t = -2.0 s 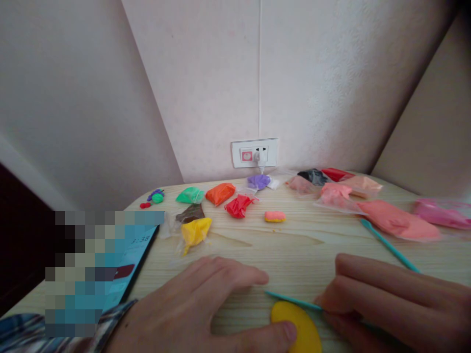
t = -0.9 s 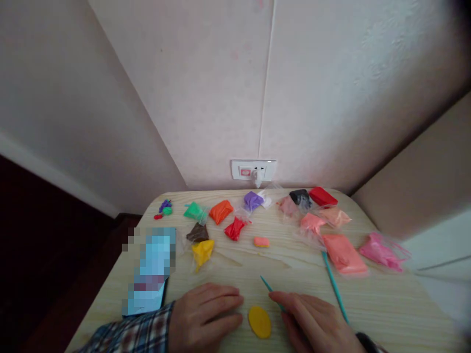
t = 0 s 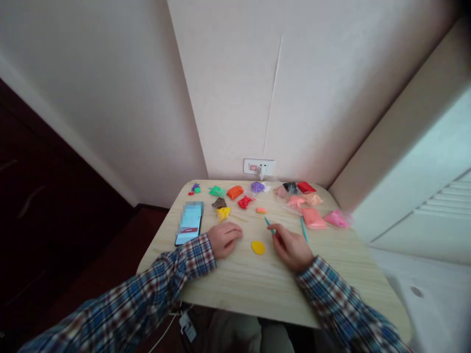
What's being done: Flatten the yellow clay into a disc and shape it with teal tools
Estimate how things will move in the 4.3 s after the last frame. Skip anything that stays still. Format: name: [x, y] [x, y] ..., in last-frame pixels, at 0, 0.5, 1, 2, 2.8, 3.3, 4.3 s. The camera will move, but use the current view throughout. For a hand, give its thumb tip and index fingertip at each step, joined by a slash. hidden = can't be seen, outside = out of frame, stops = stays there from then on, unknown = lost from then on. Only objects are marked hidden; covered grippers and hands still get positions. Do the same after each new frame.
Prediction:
teal plastic clay knife: [272, 230] [275, 243] [275, 244] hidden [276, 245] stops
left hand: [233, 241]/[242, 239] [236, 242]/[244, 243] [242, 241]/[249, 243] [242, 248]/[250, 244] [244, 247]/[251, 245] stops
right hand: [274, 236]/[267, 230] [279, 252]/[272, 242] [279, 256]/[270, 255] unknown

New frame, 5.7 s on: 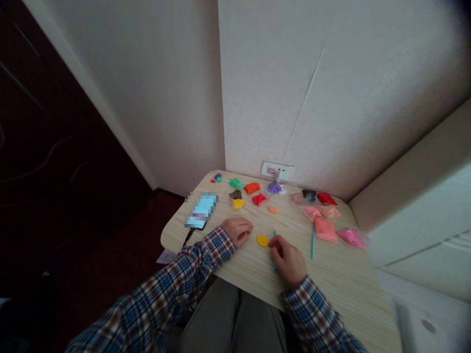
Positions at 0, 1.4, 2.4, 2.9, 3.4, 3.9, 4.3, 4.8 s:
left hand: [246, 234]/[251, 235] [242, 236]/[247, 239] [238, 235]/[241, 239] [237, 233]/[240, 239] [236, 233]/[239, 238] [232, 246]/[239, 253] [247, 229]/[251, 236] [248, 229]/[250, 237]

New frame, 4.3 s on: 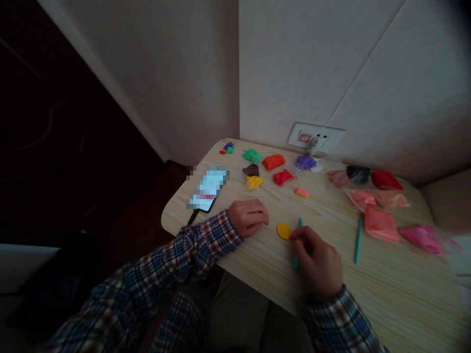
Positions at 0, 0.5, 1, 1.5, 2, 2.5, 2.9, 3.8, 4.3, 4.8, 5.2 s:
teal plastic clay knife: [298, 243] [299, 244] [298, 244] [297, 244] [297, 245] [303, 247] [295, 249] [303, 250] [303, 252] [303, 248] [305, 245]
left hand: [263, 217]/[268, 226] [265, 217]/[267, 226] [265, 216]/[267, 225] [266, 217]/[268, 224] [267, 217]/[268, 223] [270, 220]/[269, 224] [267, 214]/[267, 220] [265, 208]/[267, 216] [267, 212]/[268, 218] [267, 212]/[270, 217] [281, 243]/[291, 220]
right hand: [296, 237]/[291, 239] [296, 239]/[293, 239] [297, 240]/[294, 241] [296, 240]/[292, 239] [296, 239]/[292, 239] [299, 243]/[297, 243] [298, 243]/[295, 244] [303, 247]/[296, 246] [302, 247]/[296, 247] [303, 246]/[298, 240] [306, 241]/[303, 229]

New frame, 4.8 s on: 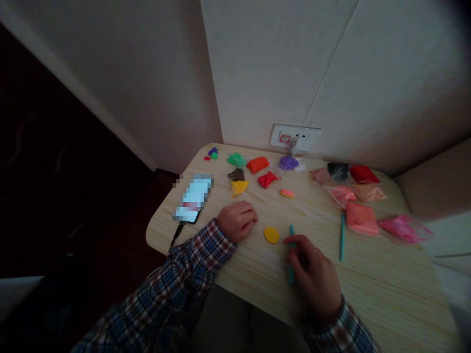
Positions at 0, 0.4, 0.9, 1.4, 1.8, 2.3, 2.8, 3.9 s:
yellow clay disc: [272, 234] [270, 234] [273, 234] [261, 214] [258, 206] [262, 206] [266, 207] [277, 219]
teal plastic clay knife: [291, 254] [293, 251] [296, 258] [294, 251] [292, 248] [292, 245] [293, 245] [297, 245]
left hand: [253, 220]/[257, 225] [270, 251]/[278, 226] [274, 240]/[282, 224] [261, 207]/[266, 209] [261, 209]/[259, 197] unknown
right hand: [291, 252]/[286, 245] [293, 247]/[290, 234] [292, 246]/[289, 235] [296, 246]/[294, 236] [295, 245]/[291, 232] [295, 242]/[293, 227] [296, 242]/[295, 228] [300, 240]/[304, 228]

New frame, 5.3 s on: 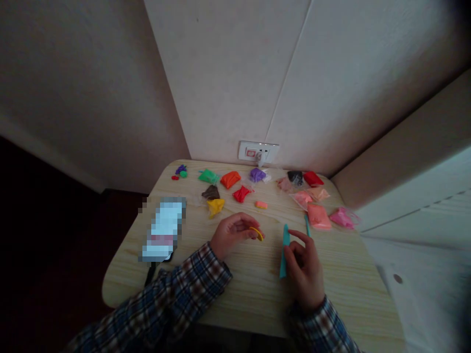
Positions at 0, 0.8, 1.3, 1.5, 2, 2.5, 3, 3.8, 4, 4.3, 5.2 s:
yellow clay disc: [257, 233] [253, 221] [254, 222] [254, 222] [253, 232] [259, 237] stops
teal plastic clay knife: [284, 250] [279, 241] [279, 242] [280, 242] [280, 250] [284, 249] [284, 239] [287, 236] [287, 238] [287, 237] [274, 237]
smartphone with lit screen: [164, 229] [164, 229] [164, 229] [164, 229] [164, 229] [164, 229] [164, 229] [164, 229] [162, 230] [175, 215] [181, 211]
left hand: [261, 234]/[256, 229] [258, 223]/[260, 215] unknown
right hand: [285, 246]/[287, 233] [276, 234]/[277, 223] [276, 236]/[277, 224] [277, 235]/[278, 225] [281, 245]/[280, 232] [284, 246]/[287, 232] [285, 243]/[282, 233] [291, 240]/[287, 229] [291, 240]/[287, 228] [291, 239]/[286, 228] [276, 241]/[267, 234]

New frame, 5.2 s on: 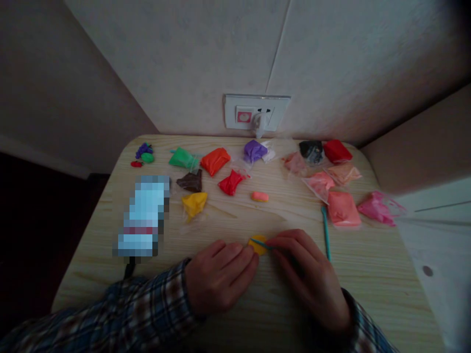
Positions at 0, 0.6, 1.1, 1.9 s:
left hand: [254, 270]/[258, 260] [241, 252]/[253, 245] [242, 260]/[253, 256] [240, 248]/[255, 243]
right hand: [279, 253]/[266, 245] [273, 253]/[274, 242] [272, 254]/[271, 244] [275, 253]/[277, 254]

